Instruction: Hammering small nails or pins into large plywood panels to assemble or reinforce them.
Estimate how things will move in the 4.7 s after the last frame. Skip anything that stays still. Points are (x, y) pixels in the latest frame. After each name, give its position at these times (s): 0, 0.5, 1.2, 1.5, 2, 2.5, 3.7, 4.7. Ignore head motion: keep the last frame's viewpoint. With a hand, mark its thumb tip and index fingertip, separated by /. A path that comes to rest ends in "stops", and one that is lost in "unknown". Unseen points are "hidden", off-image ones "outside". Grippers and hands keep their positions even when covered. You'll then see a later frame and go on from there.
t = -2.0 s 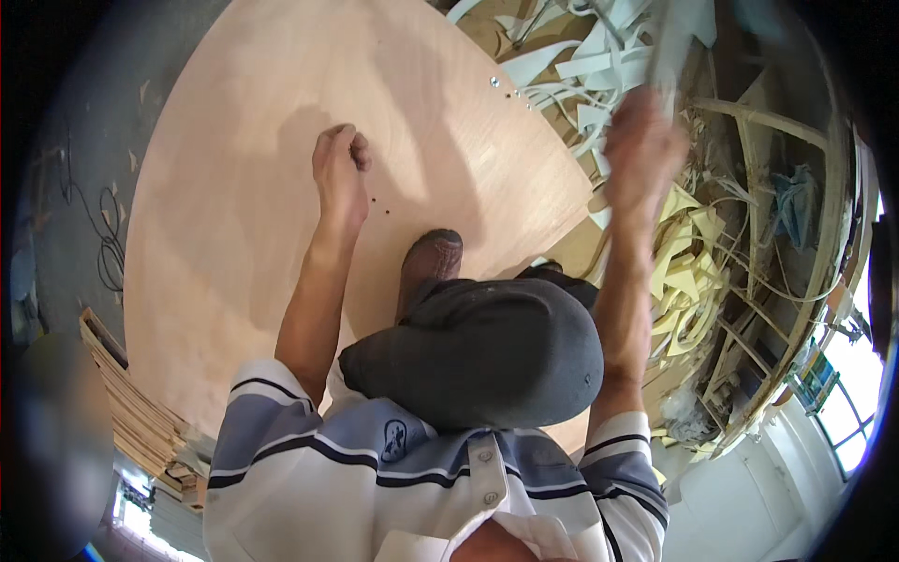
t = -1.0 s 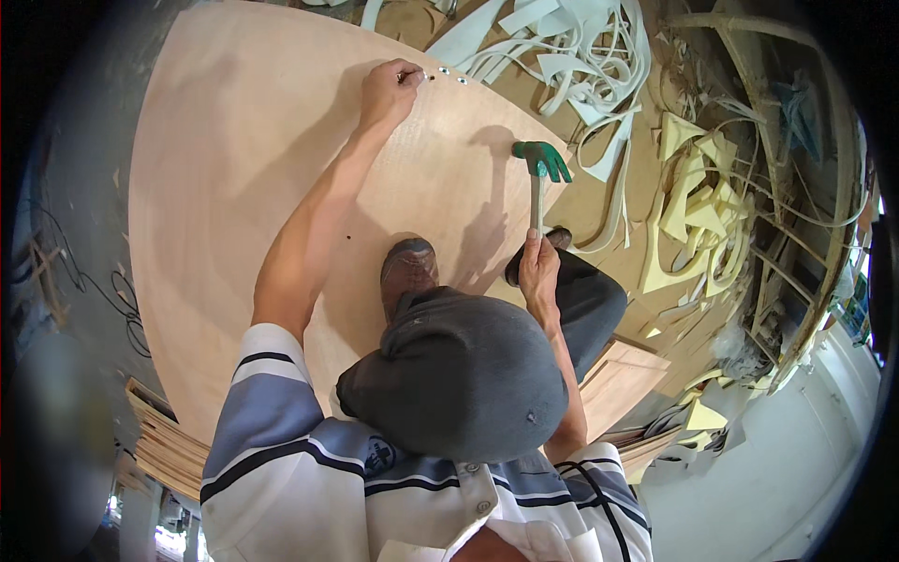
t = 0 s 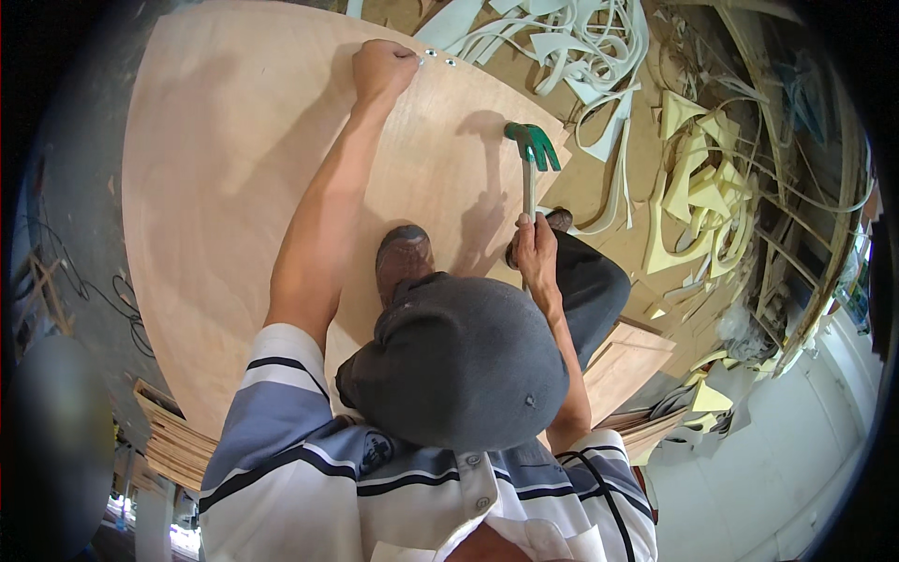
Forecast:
green-headed claw hammer: (528, 183) (720, 9) (775, 46) (524, 44) (491, 89) (484, 111) (500, 186) (476, 185)
small metal T-nut: (421, 62) (401, 70) stops
left hand: (418, 58)/(409, 56) (294, 137)/(299, 123) (265, 175)/(282, 165) (259, 176)/(267, 165) (271, 177)/(274, 178) (272, 193)/(275, 191) (325, 220)/(323, 215) (308, 241)/(299, 250)
right hand: (526, 215)/(522, 232) (667, 63)/(612, 93) (599, 33)/(621, 35) (523, 82)/(531, 111) (494, 107)/(501, 135) (488, 130)/(502, 137) (493, 216)/(507, 230) (492, 213)/(511, 226)

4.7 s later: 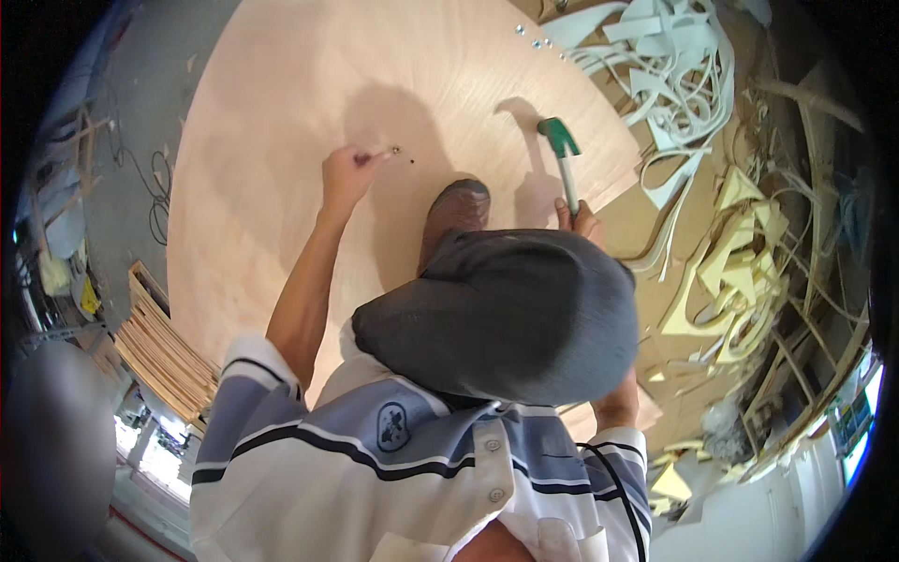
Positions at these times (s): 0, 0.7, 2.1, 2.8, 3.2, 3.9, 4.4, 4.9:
green-headed claw hammer: (566, 174) (559, 206) (454, 184) (450, 161) (434, 198) (499, 258) stops
left hand: (391, 156)/(376, 162) (305, 204)/(292, 202) (323, 175)/(308, 159) (316, 184)/(302, 170) (322, 180)/(310, 166) (393, 165)/(384, 151) (422, 149)/(424, 143) (433, 152)/(433, 147)
right hand: (571, 204)/(581, 226) (547, 233)/(554, 247) (452, 213)/(460, 230) (449, 205)/(437, 229) (430, 225)/(445, 241) (490, 280)/(480, 298) (482, 280)/(471, 297) (484, 280)/(471, 298)

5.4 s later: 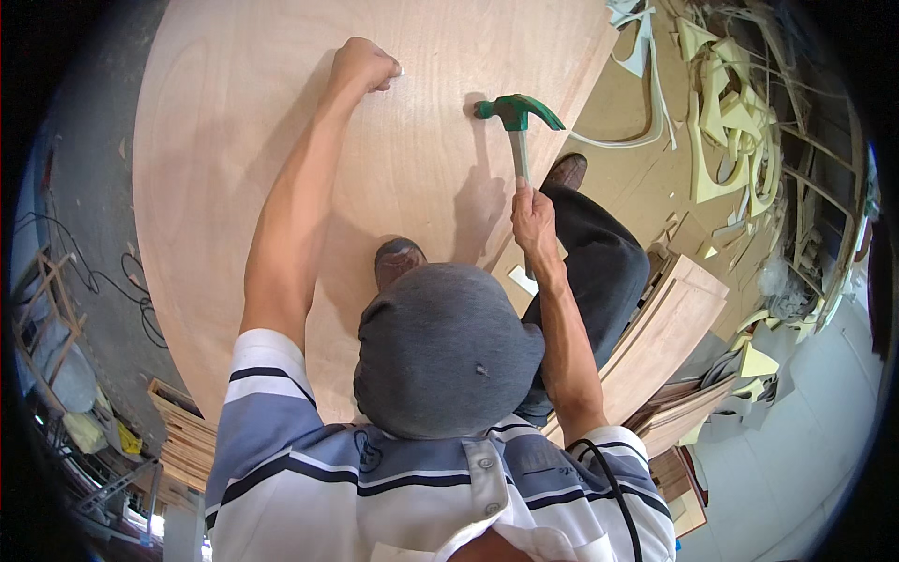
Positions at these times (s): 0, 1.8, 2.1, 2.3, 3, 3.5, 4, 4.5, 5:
green-headed claw hammer: (520, 155) outside (461, 103) (485, 22) (512, 21) (546, 130) (531, 116) (509, 206) (417, 365)
left hand: (397, 70)/(391, 68) (264, 235)/(236, 233) (264, 236)/(237, 233) (260, 241)/(233, 239) (264, 235)/(237, 231) (334, 347)/(312, 334) (465, 468)/(459, 465) (643, 408)/(650, 403) (553, 451)/(563, 447)

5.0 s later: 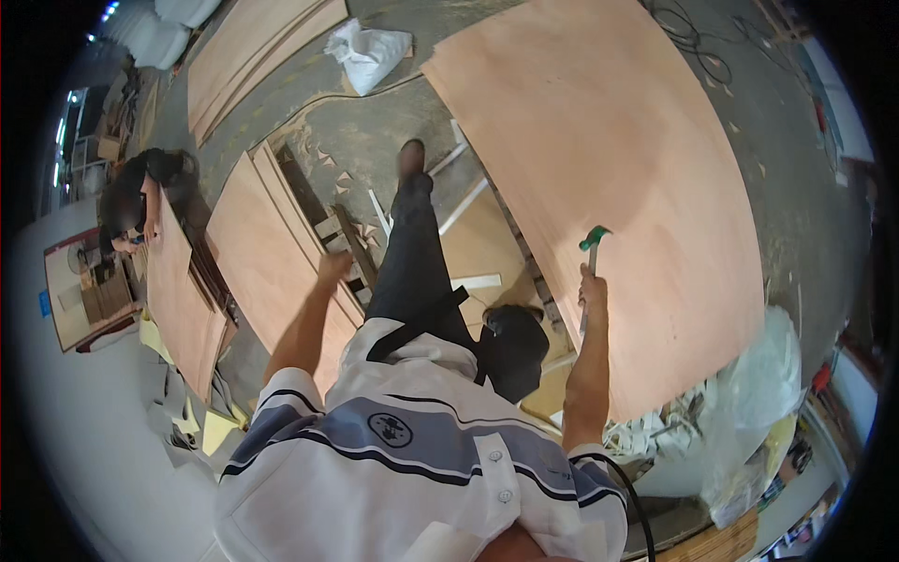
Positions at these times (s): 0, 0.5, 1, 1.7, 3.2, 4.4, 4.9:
green-headed claw hammer: (593, 260) (565, 155) (566, 156) (570, 152) (517, 148) (546, 142) (547, 143)
left hand: (350, 255)/(348, 267) (336, 55)/(340, 54) (347, 53)/(356, 55) (408, 6)/(413, 5) (445, 5)/(443, 9) (556, 70)/(553, 73) (569, 70)/(570, 72)
right hand: (582, 265)/(585, 285) (565, 161)/(564, 174) (564, 157)/(560, 168) (566, 157)/(574, 170) (503, 154)/(504, 172) (531, 149)/(530, 165) (531, 150)/(530, 164)

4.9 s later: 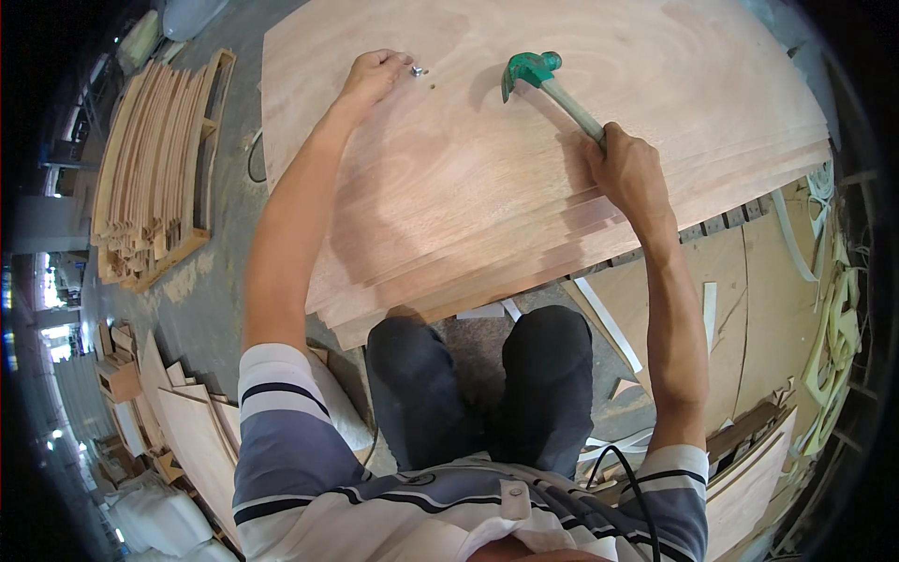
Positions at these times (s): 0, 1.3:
left hand: (407, 60)/(409, 66) (426, 60)/(423, 60)

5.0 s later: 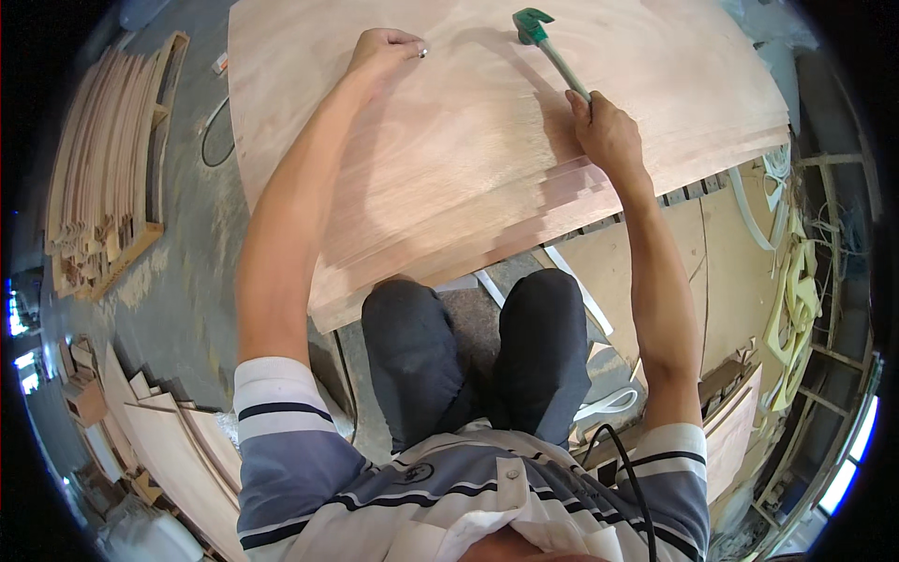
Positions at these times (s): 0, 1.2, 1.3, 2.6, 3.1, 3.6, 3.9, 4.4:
green-headed claw hammer: (562, 66) (551, 68) (563, 61) (530, 15) (483, 34) (530, 61) (554, 76) (559, 78)
small metal T-nut: (423, 52) (413, 53) (391, 67) stops
left hand: (423, 46)/(420, 44) (415, 47)/(408, 49) (409, 48)/(402, 54) (269, 141)/(272, 130) (259, 152)/(259, 145) (273, 145)/(289, 144) (258, 148)/(274, 136) (233, 126)/(238, 119)
right hand: (571, 95)/(590, 116) (566, 97)/(587, 117) (574, 88)/(592, 116) outside (494, 50)/(503, 73) (570, 43)/(593, 51) (568, 100)/(579, 132) (564, 104)/(579, 134)

